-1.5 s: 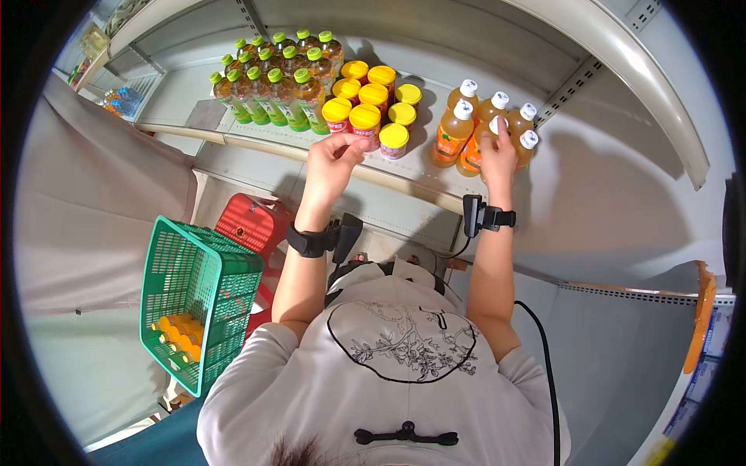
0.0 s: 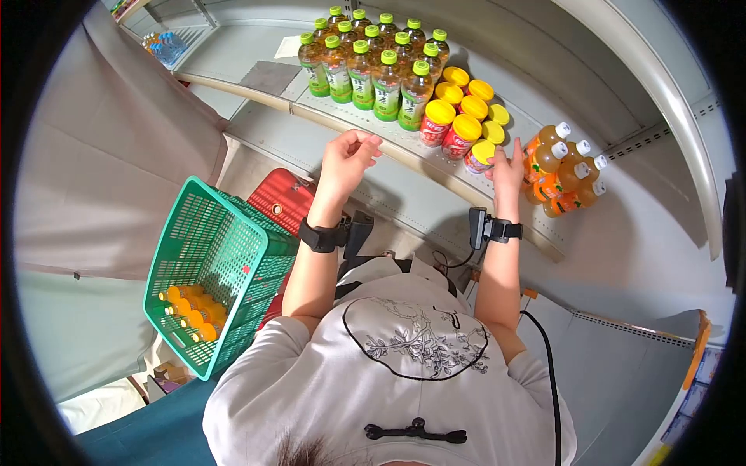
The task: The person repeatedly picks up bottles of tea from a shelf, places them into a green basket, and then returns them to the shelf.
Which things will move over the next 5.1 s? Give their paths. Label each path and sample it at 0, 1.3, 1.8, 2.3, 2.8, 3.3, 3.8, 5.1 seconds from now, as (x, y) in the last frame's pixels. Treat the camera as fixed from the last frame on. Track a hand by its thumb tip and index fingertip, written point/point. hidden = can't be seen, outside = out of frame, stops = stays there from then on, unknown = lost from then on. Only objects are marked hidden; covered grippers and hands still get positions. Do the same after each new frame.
left hand: (375, 138)/(378, 143) (331, 152)/(338, 158) (326, 143)/(333, 150) (322, 140)/(329, 148) (341, 142)/(348, 149) (356, 157)/(363, 166) (363, 161)/(370, 170) (406, 146)/(409, 155)
right hand: (497, 150)/(516, 140) (435, 120)/(447, 110) (434, 114)/(445, 106) (465, 119)/(477, 115) (440, 123)/(447, 111) (441, 139)/(446, 118) (441, 146)/(447, 118) (493, 156)/(494, 151)

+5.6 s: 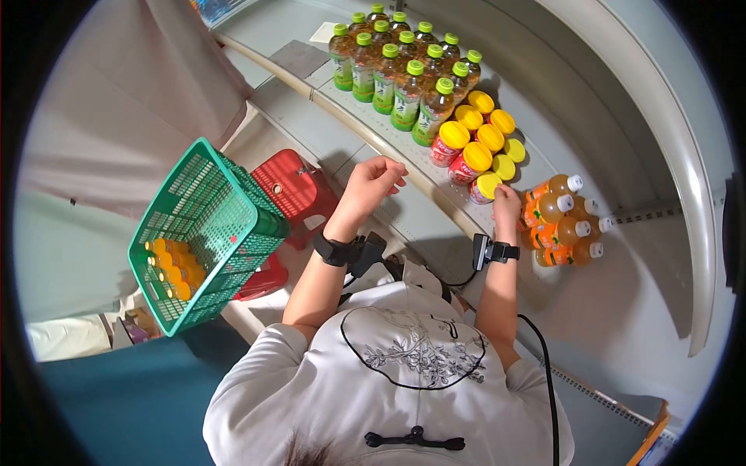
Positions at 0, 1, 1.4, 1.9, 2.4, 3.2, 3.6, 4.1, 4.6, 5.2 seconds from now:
left hand: (400, 165)/(405, 173) (257, 126)/(267, 132) (238, 119)/(247, 124) (206, 121)/(214, 124) (201, 117)/(209, 121) (251, 119)/(259, 124) (270, 133)/(279, 138) (284, 139)/(293, 146) (241, 150)/(249, 158) (202, 153)/(215, 152)
right hand: (496, 189)/(497, 185) (421, 96)/(442, 85) (390, 75)/(413, 62) (344, 56)/(367, 38) (328, 48)/(345, 29) (381, 76)/(405, 59) (411, 93)/(435, 74) (431, 102)/(451, 87) (379, 70)/(398, 54) (328, 66)/(339, 51)

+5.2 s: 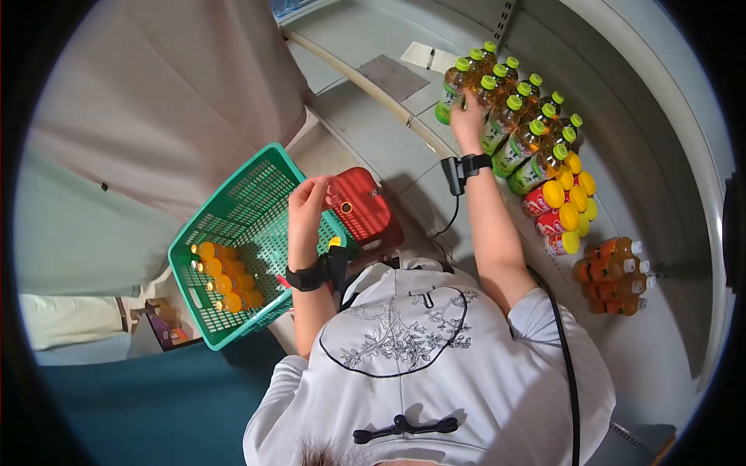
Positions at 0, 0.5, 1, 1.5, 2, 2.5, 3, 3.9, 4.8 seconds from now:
left hand: (323, 178)/(336, 179) (386, 165)/(391, 169) (520, 204)/(524, 208) (559, 240)/(559, 245) (565, 239)/(563, 243) (560, 253)/(555, 258) (582, 302)/(581, 303) (588, 306)/(585, 305) (567, 273)/(563, 276)
right hand: (455, 105)/(464, 90) (493, 160)/(492, 155) (611, 249)/(621, 240) (623, 270)/(636, 264) (622, 297)/(636, 296) (612, 319)/(624, 318) (634, 310)/(645, 304) (634, 304)/(646, 297) (600, 289)/(616, 282)

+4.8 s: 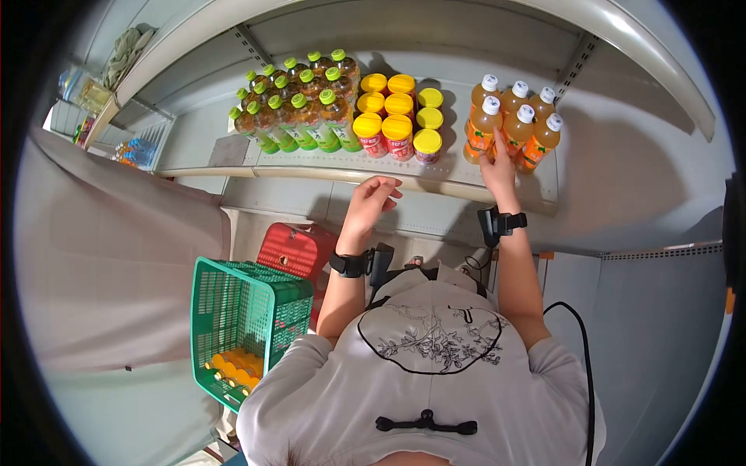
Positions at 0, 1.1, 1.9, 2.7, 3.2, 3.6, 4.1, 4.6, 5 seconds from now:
left hand: (391, 181)/(400, 184) (449, 200)/(455, 205) (515, 315)/(515, 317) (491, 333)/(493, 334) (416, 323)/(416, 331) (300, 321)/(307, 330) (233, 331)/(241, 335) (222, 325)/(229, 325) (215, 283)/(221, 284)
right hand: (482, 153)/(497, 131) (525, 239)/(528, 236) (558, 319)/(559, 311) (543, 322)/(543, 314) (482, 299)/(482, 291) (371, 287)/(374, 279) (281, 297)/(288, 288) (279, 264)/(284, 260) (272, 208)/(277, 205)

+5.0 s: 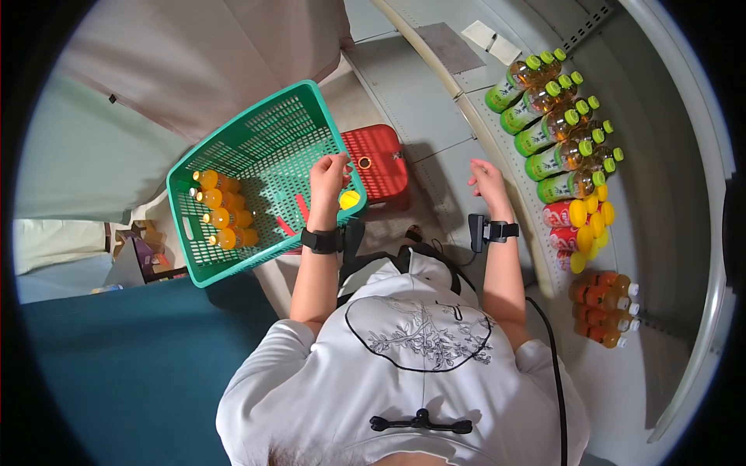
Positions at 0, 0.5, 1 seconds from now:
left hand: (343, 153)/(347, 162) (337, 171)/(342, 178) (332, 146)/(337, 150)
right hand: (472, 165)/(470, 163) (444, 136)/(440, 136) (447, 124)/(444, 125)

